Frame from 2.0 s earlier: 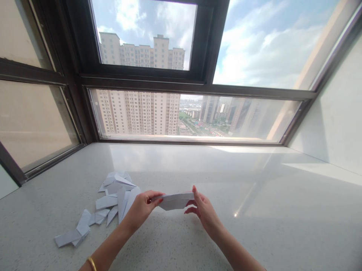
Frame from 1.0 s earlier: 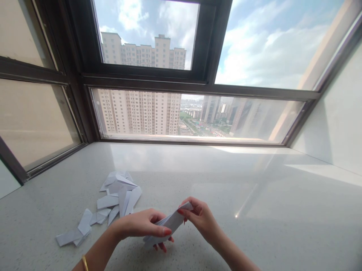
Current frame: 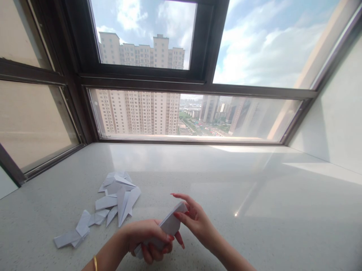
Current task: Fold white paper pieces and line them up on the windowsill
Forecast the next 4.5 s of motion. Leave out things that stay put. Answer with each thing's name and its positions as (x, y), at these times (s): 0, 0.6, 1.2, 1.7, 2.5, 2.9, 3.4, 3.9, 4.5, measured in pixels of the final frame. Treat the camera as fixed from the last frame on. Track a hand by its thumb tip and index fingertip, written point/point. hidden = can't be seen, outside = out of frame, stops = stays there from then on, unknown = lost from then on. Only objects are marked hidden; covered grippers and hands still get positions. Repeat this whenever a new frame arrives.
white folded paper boat stack: (167, 226) (173, 215) (171, 206) (170, 205) (178, 208) (178, 204) (177, 201) (174, 203) (173, 206)
left hand: (173, 246)/(178, 246) (173, 230)/(175, 227) (161, 209)/(158, 212) (159, 207)/(154, 211) (170, 211)/(166, 227) (168, 207)/(166, 221) (166, 198)/(161, 210) (170, 205)/(168, 227) (166, 199)/(164, 229)
right hand: (176, 214)/(172, 197) (179, 206)/(179, 203) (182, 206)/(179, 208) (182, 207)/(177, 209) (185, 198)/(185, 204) (188, 195)/(189, 201) (189, 194)/(189, 199) (187, 196)/(185, 201) (183, 198)/(183, 204)

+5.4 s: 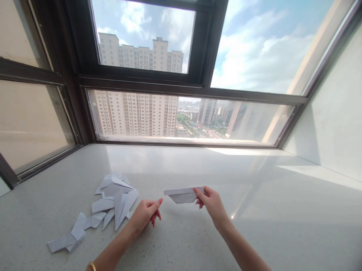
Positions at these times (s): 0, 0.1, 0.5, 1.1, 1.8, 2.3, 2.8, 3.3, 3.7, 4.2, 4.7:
white folded paper boat stack: (184, 195) (191, 193) (205, 180) stops
white paper airplane: (126, 205) (126, 205) (126, 205) (126, 205) (126, 205) (126, 205) (126, 205) (126, 205) (130, 199) (155, 217) (159, 228)
left hand: (164, 199)/(160, 219) (164, 199)/(160, 220) (164, 198)/(161, 220) (163, 199)/(161, 221) (163, 199)/(161, 220) (163, 200)/(161, 220) (162, 201)/(160, 219) (129, 206)/(136, 189) (132, 203)/(142, 183) (159, 214)/(158, 184) (169, 226)/(163, 189)
right hand: (195, 188)/(196, 196) (200, 185)/(202, 192) (213, 175)/(215, 180) (215, 175)/(217, 180) (215, 176)/(218, 175) (215, 173)/(218, 174) (190, 177)/(189, 173) (170, 214)/(167, 214) (171, 207)/(168, 209) (168, 208)/(166, 197) (166, 221)/(163, 218)

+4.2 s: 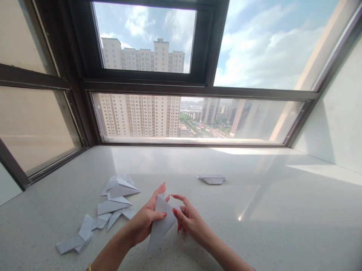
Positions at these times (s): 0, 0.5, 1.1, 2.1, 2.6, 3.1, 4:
white paper airplane: (162, 221) (167, 232) (175, 211) (173, 210) (171, 209) (172, 224) (178, 203)
white paper airplane: (121, 190) (121, 190) (121, 190) (132, 185) (151, 192) (168, 200) (174, 207)
left hand: (165, 216)/(163, 185) (175, 228)/(168, 191) (141, 204)/(152, 191) (129, 183)/(132, 173) (149, 190)/(146, 177) (168, 201)/(165, 189) (162, 196)/(163, 188)
right hand: (174, 210)/(171, 199) (171, 224)/(169, 220) (181, 201)/(183, 207) (180, 202)/(182, 206) (180, 204)/(181, 206) (178, 210)/(185, 212) (187, 194)/(192, 202)

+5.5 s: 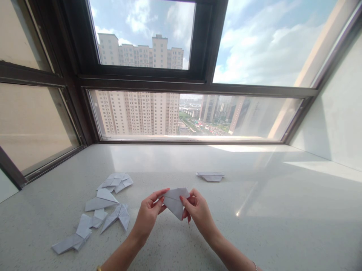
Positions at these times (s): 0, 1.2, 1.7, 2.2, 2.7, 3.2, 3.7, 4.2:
white paper airplane: (101, 200) (101, 200) (101, 199) (145, 182) (175, 203) (175, 205) stops
left hand: (167, 199)/(169, 190) (134, 205)/(149, 199) (107, 198)/(117, 201) (139, 177)/(136, 175) (164, 196)/(159, 198) (165, 198)/(159, 195) (165, 201)/(165, 193) (166, 203)/(170, 200)
right hand: (180, 195)/(187, 202) (181, 197)/(179, 202) (182, 196)/(179, 199) (181, 198)/(178, 199) (180, 203)/(176, 201) (181, 205)/(177, 206) (179, 204)/(178, 208) (180, 205)/(178, 209)

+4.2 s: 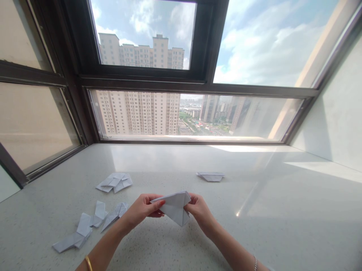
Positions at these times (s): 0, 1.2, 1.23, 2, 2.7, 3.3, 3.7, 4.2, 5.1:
white paper airplane: (176, 208) (175, 208) (175, 208) (171, 199) (175, 206) (175, 206) (178, 206) (211, 192) (219, 191)
white paper airplane: (176, 208) (175, 208) (175, 208) (171, 199) (175, 206) (175, 206) (178, 206) (211, 192) (219, 192)
white paper airplane: (174, 206) (173, 206) (173, 206) (171, 197) (175, 205) (175, 205) (178, 205) (211, 191) (219, 190)
left hand: (166, 202)/(170, 200) (166, 203)/(168, 208) (167, 203)/(168, 208) (163, 196)/(165, 200) (168, 202)/(170, 210) (169, 203)/(168, 212) (172, 206)/(172, 211) (168, 209)/(171, 208) (168, 210)/(171, 210)
right hand: (180, 205)/(178, 208) (181, 207)/(179, 210) (181, 207)/(178, 210) (185, 192)/(178, 200) (178, 205)/(174, 206) (178, 204)/(173, 206) (180, 203)/(178, 206) (212, 190)/(218, 196) (223, 189)/(226, 184)

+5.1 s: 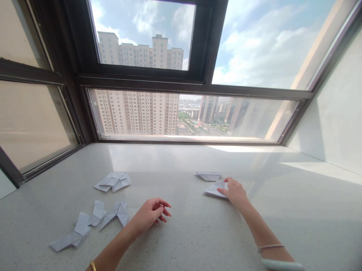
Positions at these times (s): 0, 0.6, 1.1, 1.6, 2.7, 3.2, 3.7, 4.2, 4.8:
three-pointed white paper star: (118, 213) (118, 213) (120, 216) (165, 195) (173, 206) (170, 216) (176, 201) (174, 206) (174, 209)
three-pointed white paper star: (98, 214) (98, 214) (98, 214) (98, 214) (114, 193) (164, 212) (169, 199) (171, 206) (173, 207)
left hand: (166, 209)/(169, 209) (148, 202)/(151, 196) (126, 212)/(127, 203) (164, 200)/(159, 202) (118, 199)/(116, 183) (163, 216)/(165, 209) (168, 197)/(176, 199) (175, 211)/(179, 209) (178, 217)/(181, 212)
right hand: (221, 188)/(223, 183) (223, 180)/(224, 172) (195, 187)/(190, 184) (174, 205)/(173, 204) (172, 209)/(176, 213) (170, 223)/(170, 226) (176, 205)/(172, 209) (177, 208)/(176, 210) (176, 210)/(177, 211)

